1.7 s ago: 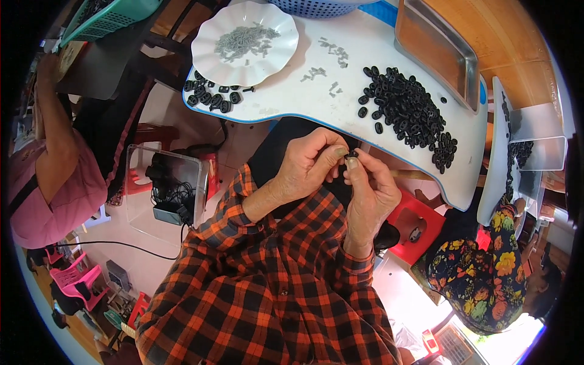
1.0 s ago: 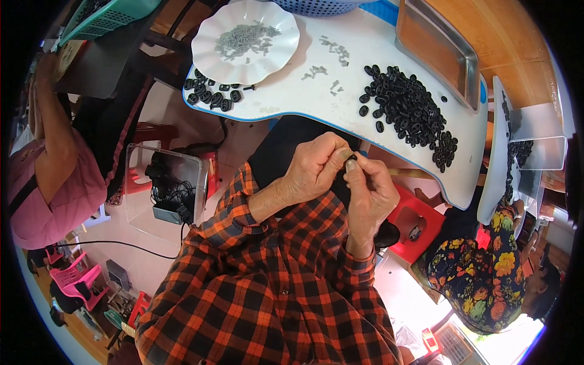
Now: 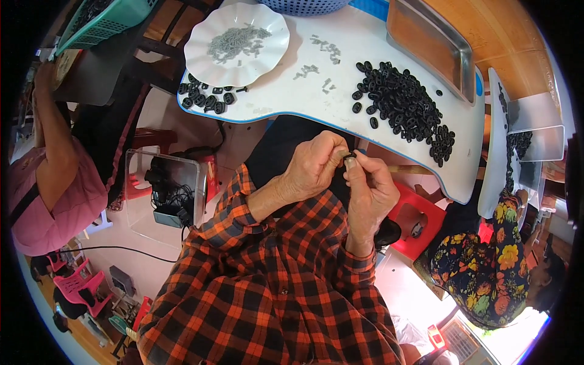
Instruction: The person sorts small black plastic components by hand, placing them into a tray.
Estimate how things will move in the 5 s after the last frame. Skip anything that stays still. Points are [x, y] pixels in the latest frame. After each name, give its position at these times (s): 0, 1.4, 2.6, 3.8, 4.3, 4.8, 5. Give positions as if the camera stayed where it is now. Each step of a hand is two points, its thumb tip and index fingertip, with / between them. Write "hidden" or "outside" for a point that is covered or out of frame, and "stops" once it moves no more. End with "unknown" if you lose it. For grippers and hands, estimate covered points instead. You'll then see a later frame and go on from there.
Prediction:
black oval plastic cap: [357, 108] [357, 108] [356, 117] [348, 145] stops
black plastic piece with stem: [349, 156] [347, 151] [370, 150] [356, 152] stops
left hand: [347, 148]/[342, 147] [341, 142]/[341, 146] [352, 127]/[353, 114] [343, 155]/[354, 135] stops
right hand: [351, 162]/[354, 157] [352, 157]/[352, 150] [372, 156]/[371, 152] [361, 158]/[362, 151] stops

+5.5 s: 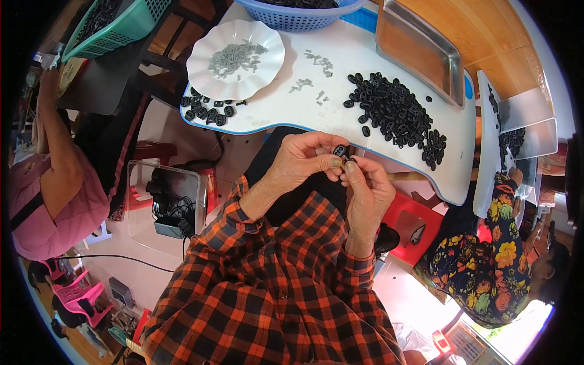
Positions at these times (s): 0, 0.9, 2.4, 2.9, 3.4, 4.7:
black oval plastic cap: [339, 151] [341, 152] [338, 157] [338, 159] stops
left hand: [337, 159]/[346, 143] [339, 161]/[346, 145] [336, 165]/[341, 150] [335, 167]/[339, 153] [335, 169]/[340, 156] [337, 172]/[341, 159]

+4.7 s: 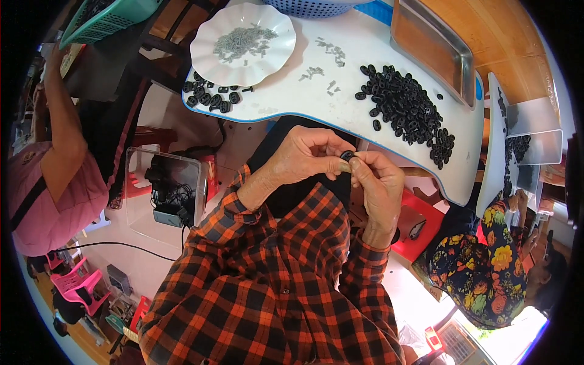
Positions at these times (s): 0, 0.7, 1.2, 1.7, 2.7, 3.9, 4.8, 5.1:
black oval plastic cap: [347, 156] [348, 155] [349, 156] [348, 158] [347, 154] [345, 162] [348, 179] [342, 175]
left hand: [346, 166]/[350, 153] [345, 165]/[350, 151] [348, 168]/[354, 147] [347, 169]/[351, 152] [345, 165]/[350, 148] [345, 173]/[350, 156] [347, 193]/[353, 176] [343, 188]/[347, 172]
right hand: [355, 161]/[353, 158] [359, 160]/[356, 160] [359, 161]/[355, 160] [358, 163]/[353, 164] [359, 159]/[353, 159] [354, 167]/[352, 163] [352, 180]/[354, 182] [349, 175]/[350, 181]

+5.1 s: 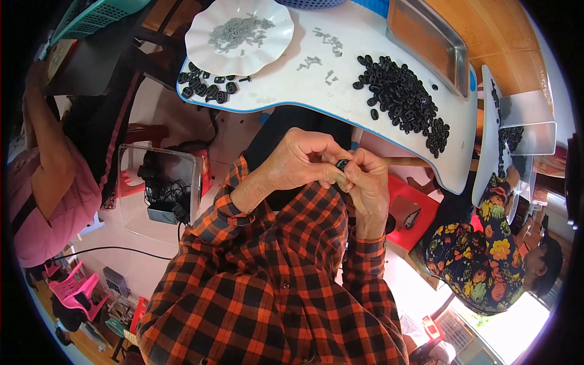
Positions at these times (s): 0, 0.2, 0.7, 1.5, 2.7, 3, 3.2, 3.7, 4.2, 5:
black oval plastic cap: [342, 164] [342, 157] [340, 159] [341, 168] [359, 178] [358, 175] [359, 176] [360, 179] [352, 179] [334, 183]
left hand: [344, 177]/[347, 162] [342, 170]/[347, 151] [338, 172]/[344, 152] [337, 176]/[347, 157] [353, 187]/[365, 168] [353, 185]/[363, 166] [355, 186]/[363, 168] [359, 190]/[360, 171] [357, 193]/[355, 169] [338, 198]/[339, 169]
right hand: [349, 165]/[350, 170] [349, 159]/[345, 162] [352, 162]/[345, 161] [347, 180]/[354, 173] [367, 184]/[372, 179] [363, 181]/[368, 177] [366, 183]/[368, 177] [366, 185]/[365, 176] [365, 181]/[360, 176] [345, 186]/[340, 187]

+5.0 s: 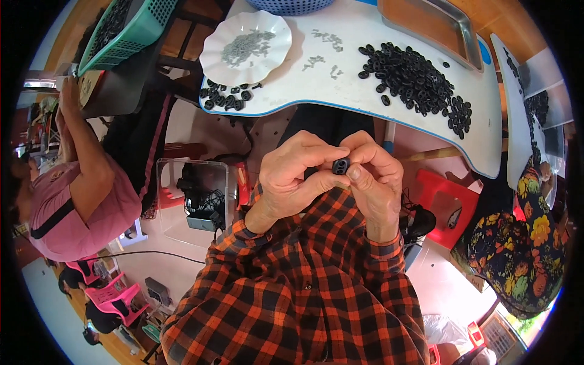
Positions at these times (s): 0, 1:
right hand: [351, 168]/[347, 169] [339, 169]/[338, 170]

